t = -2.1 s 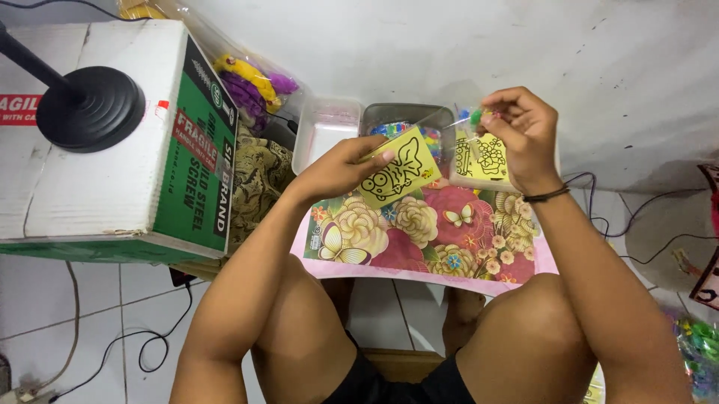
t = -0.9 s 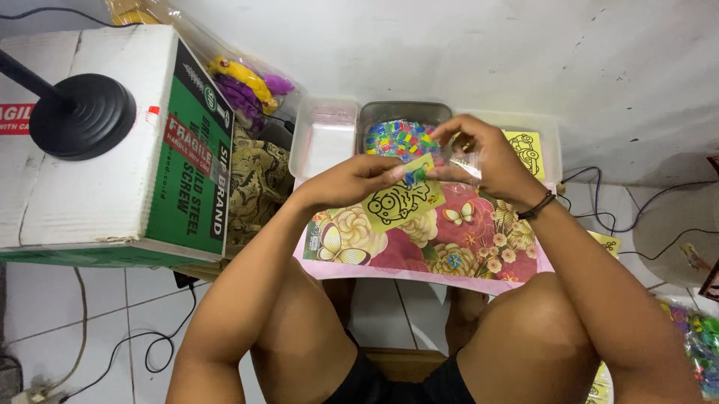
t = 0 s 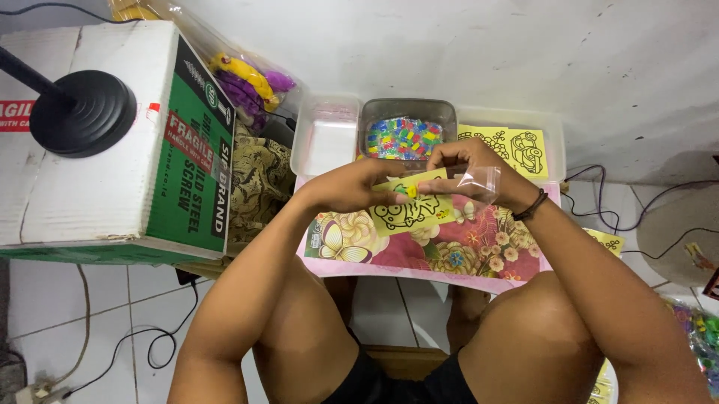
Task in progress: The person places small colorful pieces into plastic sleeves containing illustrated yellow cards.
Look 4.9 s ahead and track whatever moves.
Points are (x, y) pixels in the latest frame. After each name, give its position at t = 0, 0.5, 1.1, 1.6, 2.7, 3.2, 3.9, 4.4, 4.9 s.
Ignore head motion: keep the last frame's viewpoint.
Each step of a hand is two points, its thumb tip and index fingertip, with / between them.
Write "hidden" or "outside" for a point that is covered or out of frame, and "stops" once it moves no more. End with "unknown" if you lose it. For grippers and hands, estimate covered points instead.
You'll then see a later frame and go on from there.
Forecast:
yellow fish card in clear sleeve: (411, 203) (414, 200) (403, 132) (417, 163) (411, 166) (414, 161) (417, 159) (424, 155) (421, 145)
small strip of colorful pieces: (408, 190) (409, 188) (386, 132) (401, 176) (398, 181) (398, 174) (404, 173) (410, 172) (409, 162)
left hand: (397, 195)/(414, 184) (404, 192)/(418, 179) (391, 138)/(397, 126) (388, 136)/(387, 120) (383, 133)/(363, 109) (389, 134)/(383, 121) (389, 132)/(382, 137) (395, 145)/(398, 135) (388, 144)/(395, 127)
right hand: (428, 187)/(427, 180) (423, 180)/(422, 175) (464, 112)/(445, 118) (444, 146)/(450, 156) (448, 143)/(455, 107) (444, 139)/(444, 122) (449, 133)/(450, 128) (461, 123)/(459, 121) (450, 137)/(449, 126)

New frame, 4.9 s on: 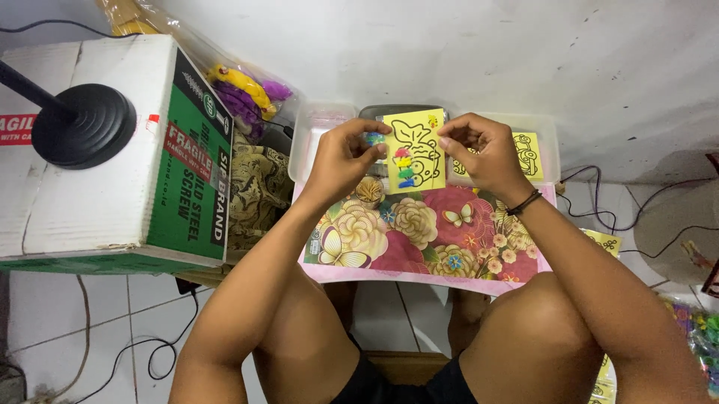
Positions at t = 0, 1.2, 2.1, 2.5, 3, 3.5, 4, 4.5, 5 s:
yellow fish card in clear sleeve: (415, 150) (590, 207) (640, 312) (608, 270) (571, 237) (569, 243) (569, 243) hidden hidden
small strip of colorful pieces: (403, 167) (563, 213) (601, 306) (572, 262) (542, 243) (539, 247) hidden hidden hidden
left hand: (382, 150)/(389, 133) (393, 203)/(393, 205) (363, 198)/(366, 188) (354, 199)/(359, 189) (346, 196)/(356, 188) (357, 193)/(362, 188) (397, 207)/(395, 198) (369, 220)/(363, 215) (355, 215)/(343, 209)
right hand: (443, 142)/(442, 132) (606, 196)/(607, 189) (640, 319)/(637, 309) (603, 276)/(607, 270) (573, 239)/(573, 231) (572, 246)/(575, 234) (618, 210)/(637, 191) (453, 125)/(446, 110) (342, 154)/(336, 155)

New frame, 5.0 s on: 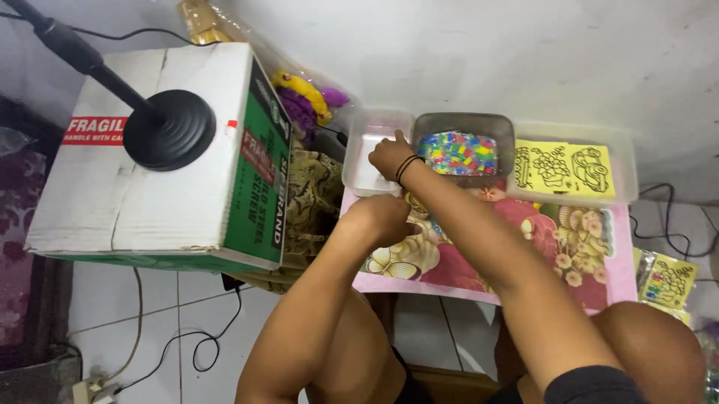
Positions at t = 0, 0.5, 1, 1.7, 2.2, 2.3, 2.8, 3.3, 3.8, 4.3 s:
clear plastic sleeve: hidden hidden (404, 148) (458, 174) (489, 178) (494, 177) (493, 193) (498, 191) (491, 203) (482, 216)
left hand: (412, 231)/(397, 224) (416, 228)/(403, 220) (420, 230)/(410, 219) (445, 139)/(445, 166) (474, 174)/(473, 180) (475, 186)/(473, 190) (480, 201)/(484, 191) (473, 200)/(471, 203) (476, 206)/(468, 203) (485, 217)/(486, 193)
right hand: (391, 165)/(385, 166) (388, 167)/(380, 170) (408, 131)/(414, 135) (491, 199)/(488, 189) (504, 195)/(520, 183) (510, 189)/(542, 149) (503, 206)/(517, 143) (515, 190)/(537, 135) (511, 195)/(505, 171) (506, 204)/(503, 198)

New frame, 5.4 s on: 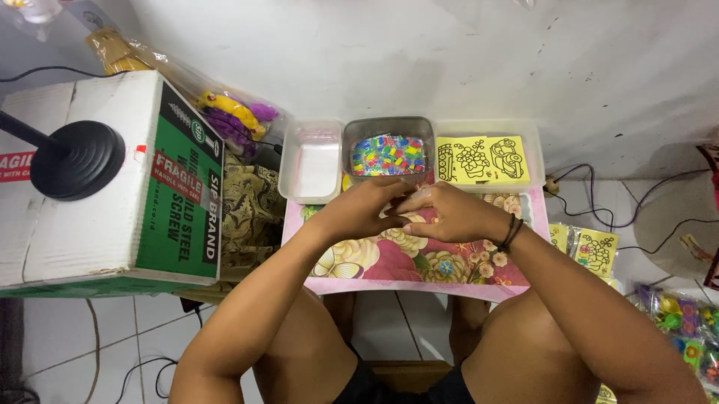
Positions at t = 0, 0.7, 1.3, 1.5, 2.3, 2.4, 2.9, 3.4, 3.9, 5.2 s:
clear plastic sleeve: (409, 206) (408, 211) (410, 212) (410, 212) (407, 181) (409, 186) (406, 183) (412, 182) (401, 184) (405, 180)
yellow flower card: (471, 159) (471, 159) (471, 159) (471, 159) (471, 159) (471, 159) (471, 159) (471, 159) (471, 159) (463, 126)
left hand: (405, 224)/(412, 196) (408, 235)/(424, 191) (406, 242)/(424, 195) (405, 239)/(423, 194) (396, 202)/(423, 170) (396, 202)/(426, 171) (393, 207)/(417, 167) (392, 201)/(431, 166) (381, 203)/(421, 187) (392, 207)/(403, 163)
right hand: (404, 231)/(397, 211) (403, 236)/(387, 216) (407, 241)/(388, 225) (407, 234)/(391, 219) (482, 176)/(476, 164) (479, 177)/(474, 159) (480, 180)/(463, 137) (480, 181)/(456, 141) (478, 180)/(453, 142) (501, 122)/(473, 111)

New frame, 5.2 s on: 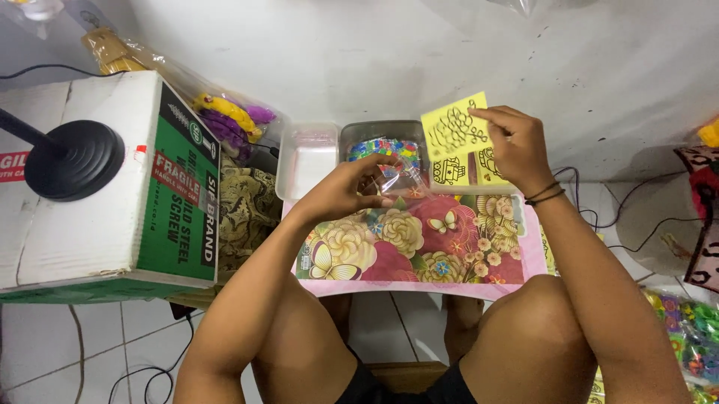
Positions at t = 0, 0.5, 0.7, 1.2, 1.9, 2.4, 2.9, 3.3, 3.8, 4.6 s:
clear plastic sleeve: (400, 180) (397, 182) (398, 181) (397, 185) (398, 195) (398, 202) (400, 211) (397, 212) (390, 219) (404, 192)
yellow flower card: (456, 127) (461, 136) (471, 134) (444, 154) (434, 170) (431, 188) (436, 187) (437, 182) (435, 189) (423, 165)
left hand: (388, 206)/(398, 163) (386, 202)/(394, 162) (385, 201)/(393, 162) (388, 198)/(396, 160) (393, 197)/(404, 174) (395, 205)/(403, 197) (401, 217)/(408, 187) (392, 209)/(404, 199) (383, 170)/(399, 192) (392, 182)/(389, 177)
right hand: (493, 123)/(466, 112) (475, 126)/(481, 122) (502, 128)/(510, 130) (471, 147)/(482, 138) (457, 159)/(460, 148) (449, 187)/(451, 177) (448, 182)/(445, 164) (450, 176)/(442, 165) (454, 195)/(444, 191) (444, 168)/(452, 139)

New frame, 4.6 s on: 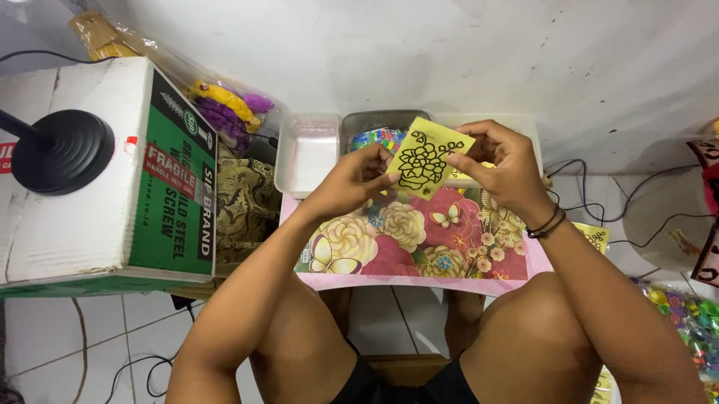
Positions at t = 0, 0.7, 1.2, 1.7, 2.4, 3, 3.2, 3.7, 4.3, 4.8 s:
clear plastic sleeve: (408, 186) (409, 193) (412, 202) (416, 203) (417, 202) (413, 194) (416, 173) (414, 150) (380, 132) (369, 117)
yellow flower card: (428, 158) (426, 170) (419, 195) (419, 199) (415, 206) (408, 200) (411, 179) (406, 151) (370, 135) (359, 121)
left hand: (395, 176)/(392, 170) (402, 185)/(405, 174) (409, 192)/(413, 184) (411, 199)/(414, 184) (409, 192)/(414, 178) (407, 183)/(408, 169) (383, 157)/(391, 143) (384, 157)/(390, 143) (349, 141)/(351, 124) (335, 126)/(339, 108)
right hand: (450, 162)/(458, 131) (461, 160)/(454, 138) (451, 175)/(441, 157) (445, 183)/(436, 158) (446, 188)/(429, 170) (444, 186)/(435, 172) (453, 164)/(451, 151) (459, 139)/(459, 141) (481, 103)/(461, 103) (401, 161)/(403, 163)

